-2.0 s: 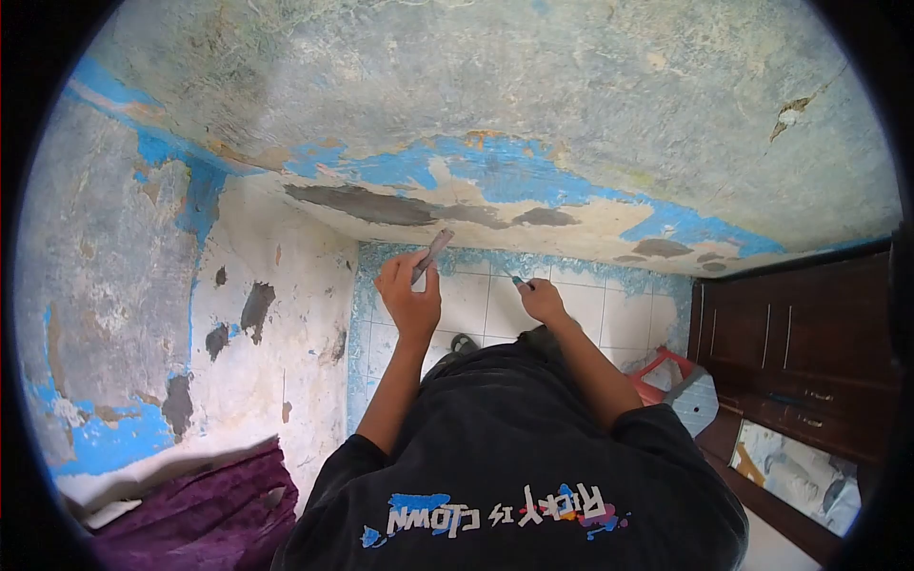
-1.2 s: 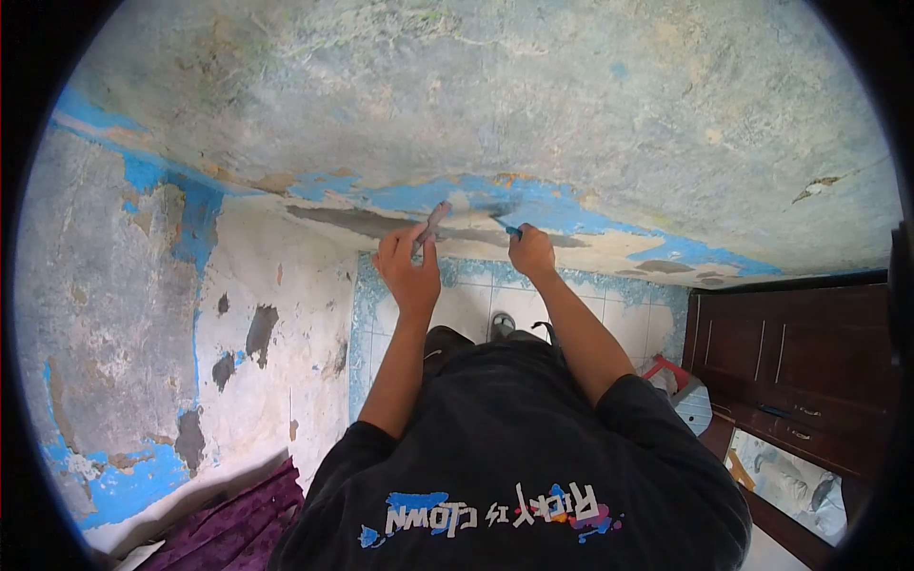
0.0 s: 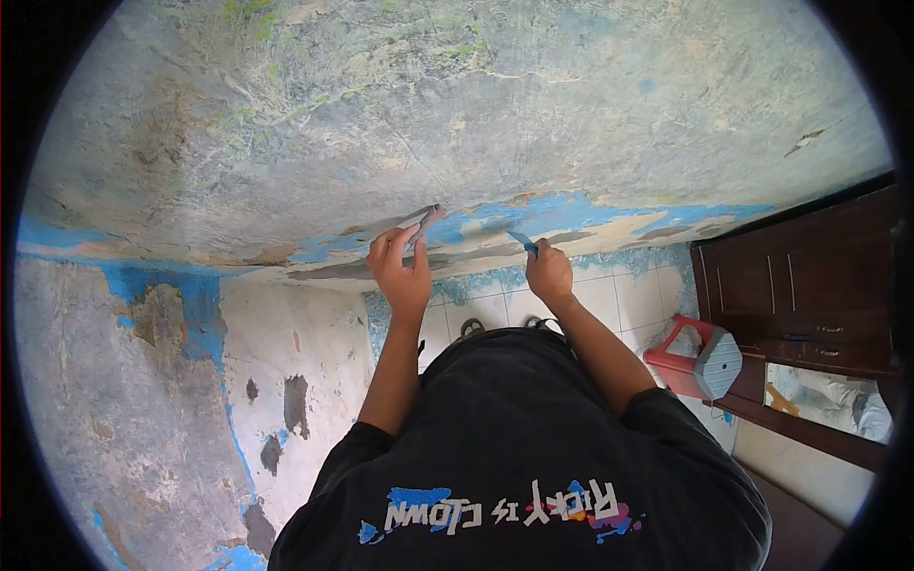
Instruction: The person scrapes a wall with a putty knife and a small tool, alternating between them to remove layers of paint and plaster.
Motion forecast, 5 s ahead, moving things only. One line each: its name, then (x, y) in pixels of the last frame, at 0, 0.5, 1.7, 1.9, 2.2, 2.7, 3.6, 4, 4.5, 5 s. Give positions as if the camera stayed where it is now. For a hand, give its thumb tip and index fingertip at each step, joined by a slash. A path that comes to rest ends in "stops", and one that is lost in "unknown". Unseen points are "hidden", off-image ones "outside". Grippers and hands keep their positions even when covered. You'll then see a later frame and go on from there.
putty knife with teal handle: (528, 246) (524, 248) (524, 250) (521, 251) (521, 250) (521, 252) (464, 256) (479, 255) (484, 283) (397, 283)
rolled gray sandpaper: (423, 228) (419, 229) (411, 231) (412, 229) (412, 234) (390, 237) (380, 251) (372, 302) (384, 320) (276, 306)
left hand: (420, 239)/(414, 227) (418, 245)/(412, 233) (412, 245)/(408, 231) (413, 243)/(408, 230) (410, 248)/(406, 235) (391, 251)/(386, 238) (382, 264)/(375, 252) (377, 312)/(366, 302) (388, 330)/(379, 319) (280, 317)/(271, 308)
right hand: (530, 253)/(538, 251) (526, 257)/(535, 253) (523, 264)/(532, 258) (522, 261)/(531, 257) (521, 261)/(529, 257) (521, 265)/(531, 256) (470, 271)/(479, 259) (485, 272)/(492, 259) (487, 295)/(495, 279) (400, 289)/(409, 279)

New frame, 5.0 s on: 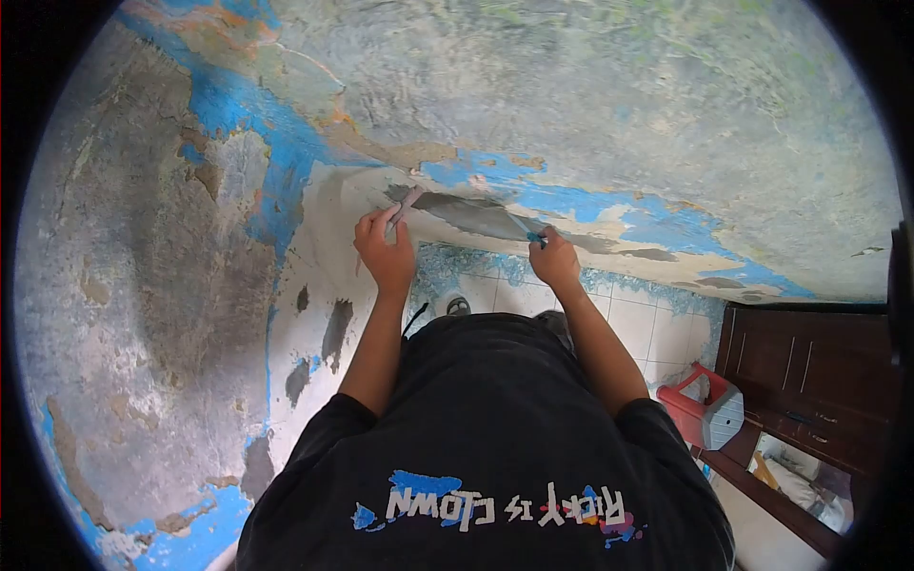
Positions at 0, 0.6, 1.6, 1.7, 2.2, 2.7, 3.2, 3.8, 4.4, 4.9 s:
putty knife with teal handle: (531, 236) (534, 222) (520, 217) stops
rolled gray sandpaper: (403, 208) (453, 183) (439, 167) (439, 165) stops
left hand: (402, 222)/(397, 208) (441, 198)/(443, 184) (432, 181)/(432, 167) stops
right hand: (535, 242)/(543, 236) (534, 231)/(542, 232) (523, 229)/(530, 227) (522, 228)/(530, 227) (521, 227)/(527, 227) (517, 227)/(526, 227) (521, 229)/(523, 225) (522, 230)/(526, 224) (518, 229)/(525, 225) (514, 224)/(523, 222)

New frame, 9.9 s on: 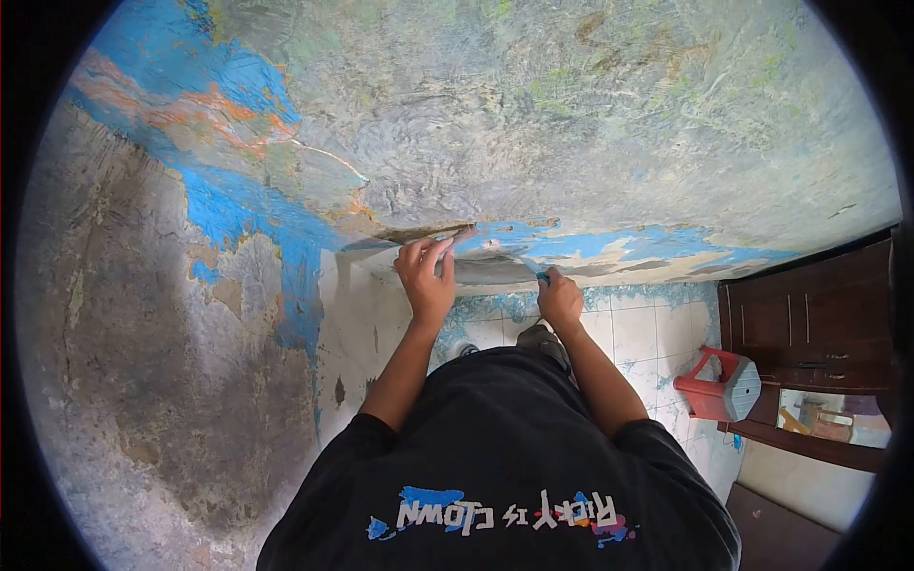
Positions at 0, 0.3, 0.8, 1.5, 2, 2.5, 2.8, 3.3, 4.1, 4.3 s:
putty knife with teal handle: (540, 276) (532, 286) (558, 283) (584, 261) (601, 242) (591, 201) (575, 190) (561, 185) (540, 195) (538, 192)
rolled gray sandpaper: (453, 240) (446, 246) (456, 228) (444, 133) (496, 89) (431, 134) (406, 125) stops
left hand: (450, 253)/(448, 240) (443, 262)/(441, 248) (454, 244)/(447, 230) (454, 143)/(436, 130) (488, 117)/(483, 90) (433, 150)/(419, 129) (403, 142)/(386, 121) (410, 143)/(398, 124) stops
right hand: (541, 282)/(548, 277) (535, 292)/(541, 287) (570, 295)/(567, 293) (602, 282)/(592, 273) (617, 262)/(605, 249) (612, 226)/(600, 215) (594, 215)/(580, 211) (575, 207)/(568, 203) (551, 216)/(545, 214) (552, 216)/(546, 213)

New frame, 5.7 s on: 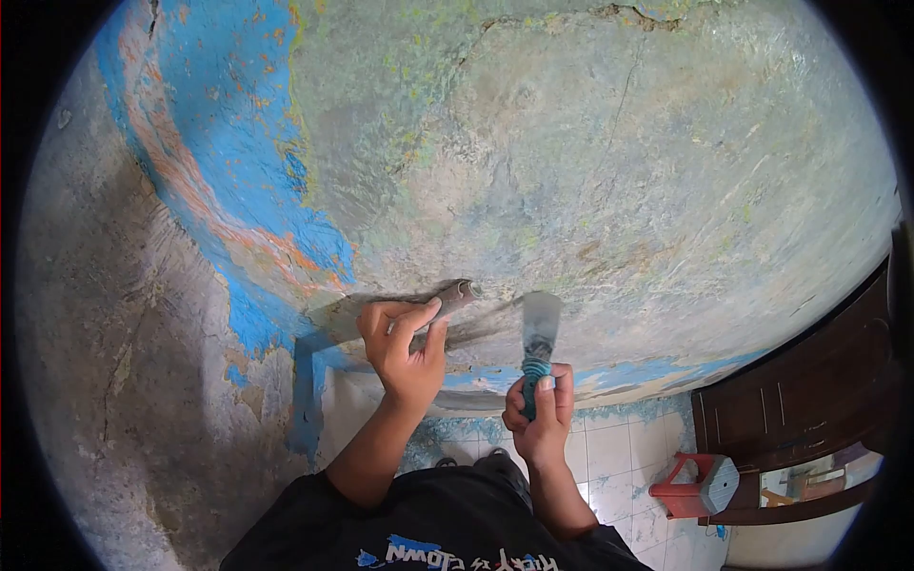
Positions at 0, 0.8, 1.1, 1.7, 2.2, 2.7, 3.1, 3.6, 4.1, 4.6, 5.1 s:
putty knife with teal handle: (537, 357) (540, 351) (542, 358) (610, 398) (662, 358) (658, 348) (661, 347) (659, 338) (657, 337) (656, 338) (663, 321)
rolled gray sandpaper: (446, 303) (444, 302) (444, 301) (534, 277) (597, 306) (579, 332) (577, 313) stops
left hand: (442, 318)/(436, 304) (442, 318)/(436, 304) (439, 314)/(432, 302) (506, 297)/(522, 276) (578, 323)/(599, 307) (563, 348)/(579, 331) (563, 330)/(573, 312) (561, 320)/(572, 306) stops
right hand: (544, 377)/(539, 373) (549, 373)/(542, 369) (552, 377)/(545, 375) (617, 411)/(612, 403) (678, 360)/(651, 360) (674, 348)/(651, 356) (674, 350)/(652, 355) (673, 344)/(650, 346) (672, 340)/(646, 341) (671, 343)/(646, 345) (679, 332)/(651, 333)

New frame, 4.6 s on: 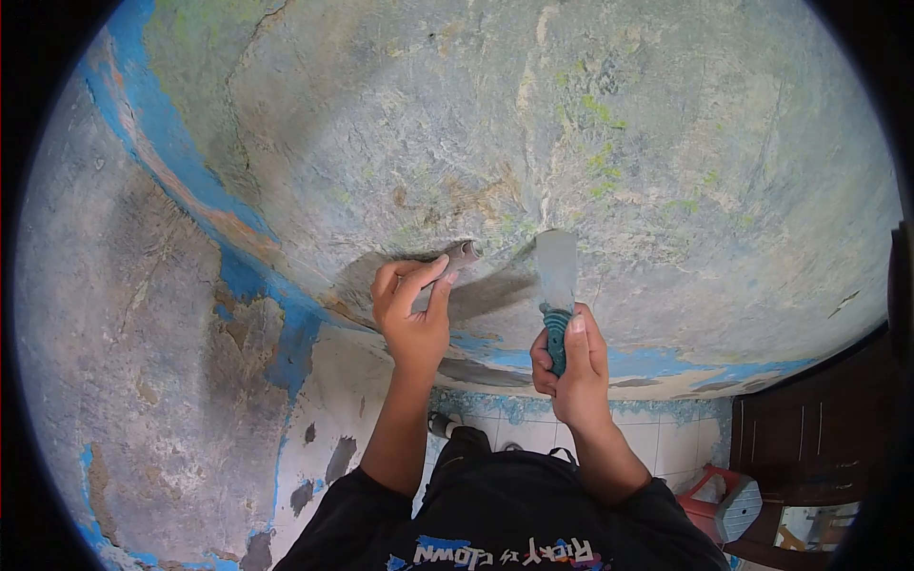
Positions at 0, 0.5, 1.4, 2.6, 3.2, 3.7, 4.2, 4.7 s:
putty knife with teal handle: (557, 307) (552, 284) (541, 316) (439, 302) (430, 306) (421, 302) (431, 313) (409, 307)
rolled gray sandpaper: (450, 264) (450, 265) (403, 281) (348, 267) stops
left hand: (450, 278)/(443, 260) (452, 280)/(446, 264) (406, 296)/(395, 279) (350, 277)/(338, 263) stops
right hand: (574, 315)/(545, 314) (571, 300)/(539, 298) (555, 324)/(535, 323) (450, 309)/(433, 308) (439, 311)/(422, 306) (431, 309)/(414, 306) (445, 316)/(421, 311) (422, 313)/(401, 310)

